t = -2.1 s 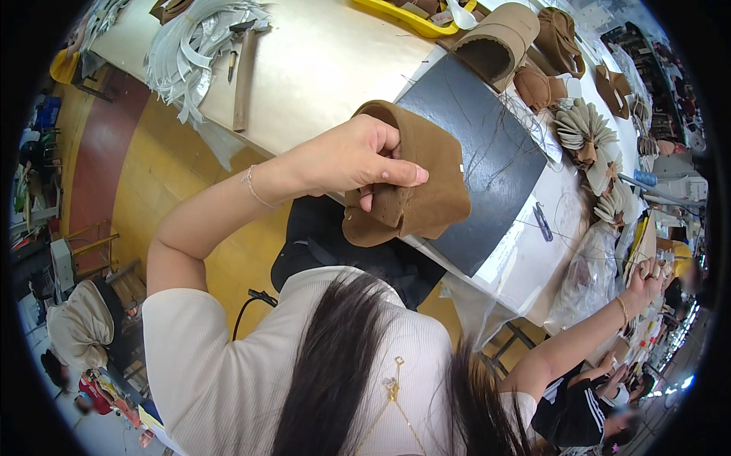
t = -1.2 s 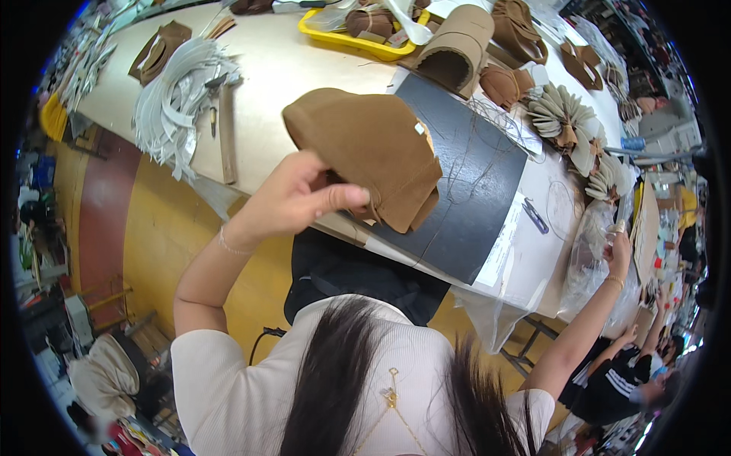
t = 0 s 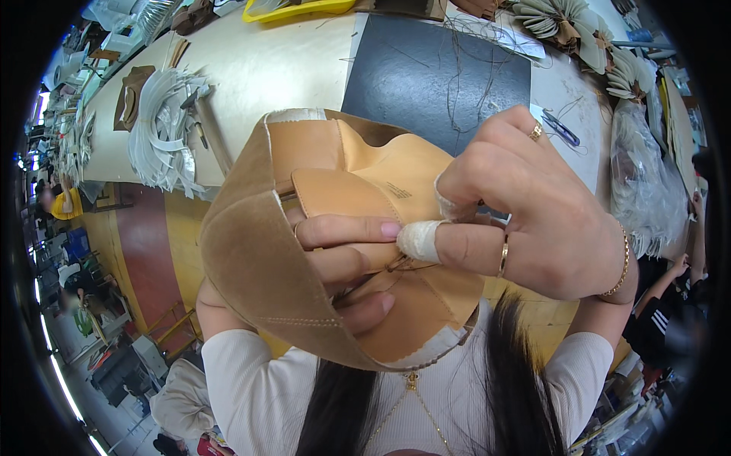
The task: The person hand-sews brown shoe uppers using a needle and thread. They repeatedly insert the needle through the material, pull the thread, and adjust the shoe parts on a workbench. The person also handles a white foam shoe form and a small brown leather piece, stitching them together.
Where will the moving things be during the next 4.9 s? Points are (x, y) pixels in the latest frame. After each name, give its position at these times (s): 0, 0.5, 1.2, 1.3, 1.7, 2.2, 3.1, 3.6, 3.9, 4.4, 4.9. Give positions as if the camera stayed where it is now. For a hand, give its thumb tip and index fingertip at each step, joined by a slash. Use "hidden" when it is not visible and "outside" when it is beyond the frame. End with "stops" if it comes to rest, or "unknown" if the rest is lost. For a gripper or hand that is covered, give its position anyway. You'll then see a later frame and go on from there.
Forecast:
brown suede shoe upper: (340, 237) (391, 214) (427, 196) (426, 190) (417, 171) (426, 145) (366, 78) (374, 79) (364, 81) (364, 87) (349, 94)
left hand: (371, 284)/(384, 272) (382, 262)/(406, 225) (416, 211)/(434, 186) (415, 207)/(432, 182) (414, 182)/(423, 159) (409, 147)/(414, 122) (413, 90)/(412, 72) (420, 89)/(419, 81) (432, 96)/(431, 78) (445, 102)/(429, 65) (443, 107)/(438, 72)
right hand: (433, 257)/(457, 232) (449, 213)/(434, 210) (440, 236)/(427, 182) (440, 230)/(426, 181) (432, 215)/(412, 171) (433, 158)/(418, 122) (421, 85)/(422, 63) (425, 87)/(432, 72) (440, 88)/(454, 74) (451, 57)/(480, 53) (447, 45)/(468, 48)

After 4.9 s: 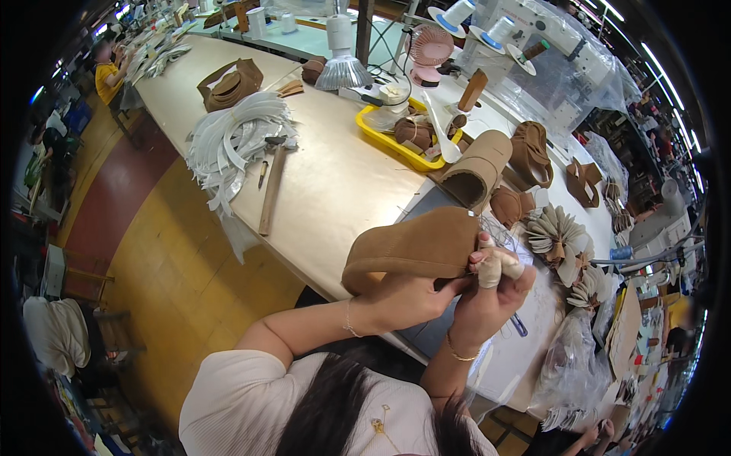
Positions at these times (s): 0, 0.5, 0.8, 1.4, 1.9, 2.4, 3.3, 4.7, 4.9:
brown suede shoe upper: (416, 249) (370, 198) (257, 123) (111, 162) (138, 151) (381, 198) (372, 247) (424, 227) (430, 242)
needle with brown thread: hidden (483, 275) (391, 233) hidden hidden (393, 235) hidden hidden (429, 280)
left hand: (462, 285)/(470, 264) (399, 217)/(394, 202) (279, 125)/(267, 119) (109, 143)/(102, 152) (150, 134)/(142, 144) (386, 226)/(391, 208) (385, 289)/(392, 271) (416, 236)/(423, 225) (409, 265)/(415, 237)
right hand: (488, 258)/(496, 264) (602, 334)/(599, 329) (598, 402)/(603, 393) (581, 402)/(586, 398) (576, 334)/(586, 325) (384, 257)/(399, 231) (479, 294)/(457, 303) (503, 325)/(511, 310) (430, 311)/(443, 288)

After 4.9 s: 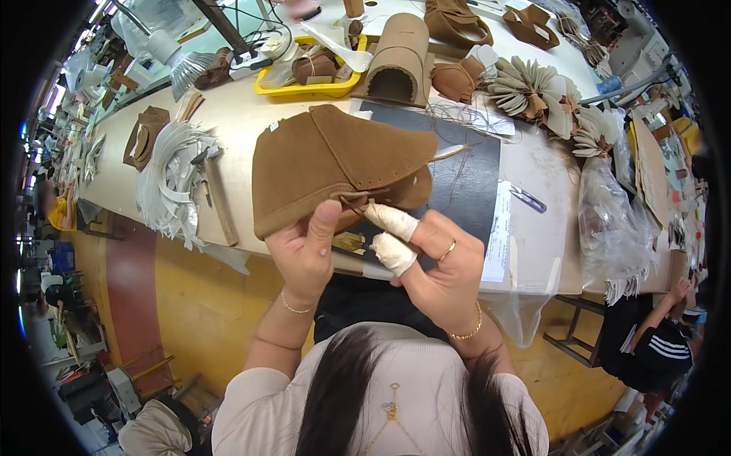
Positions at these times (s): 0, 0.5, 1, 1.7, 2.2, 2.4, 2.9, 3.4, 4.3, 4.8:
brown suede shoe upper: (337, 166) (340, 183) (348, 209) (351, 249) (347, 241) (336, 235) (345, 231) (341, 231) (101, 232) (237, 258)
needle with brown thread: (359, 210) (360, 226) (378, 240) (400, 256) (399, 237) (396, 242) (398, 218) (489, 179) (321, 191) (276, 204)
left hand: (323, 207)/(321, 171) (342, 237)/(323, 192) (363, 248)/(375, 232) (368, 263)/(392, 276) (356, 256)/(386, 268) (355, 255)/(383, 268) (373, 258)/(394, 249) (355, 248)/(364, 222) (92, 220)/(91, 219) (255, 271)/(262, 262)
right hand: (381, 243)/(379, 211) (372, 259)/(375, 229) (377, 269)/(383, 240) (379, 277)/(386, 250) (420, 296)/(414, 262) (463, 254)/(464, 220) (412, 217)/(408, 210) (555, 120)/(550, 117) (674, 239)/(670, 235) (387, 158)/(364, 146)

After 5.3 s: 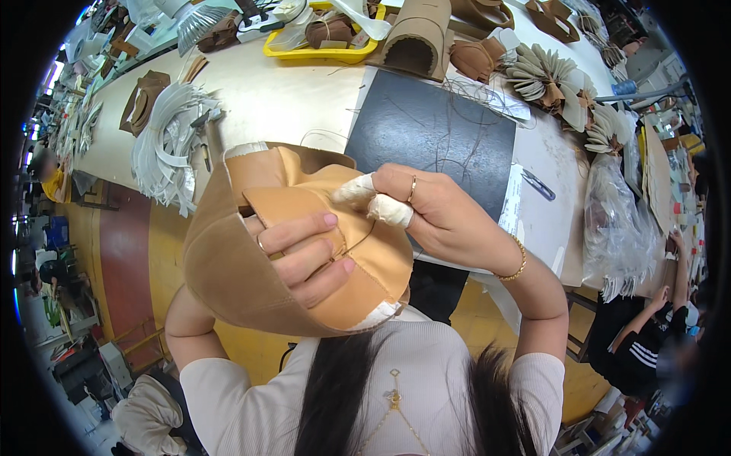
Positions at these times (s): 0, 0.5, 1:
brown suede shoe upper: (297, 239) (312, 249) (311, 265)
needle with brown thread: (363, 237) (434, 220) (421, 240)
left hand: (313, 261)/(340, 272) (329, 272)/(350, 280) (324, 289)/(355, 297)
right hand: (378, 206)/(355, 196) (554, 134)/(520, 120) (521, 131)/(501, 149)

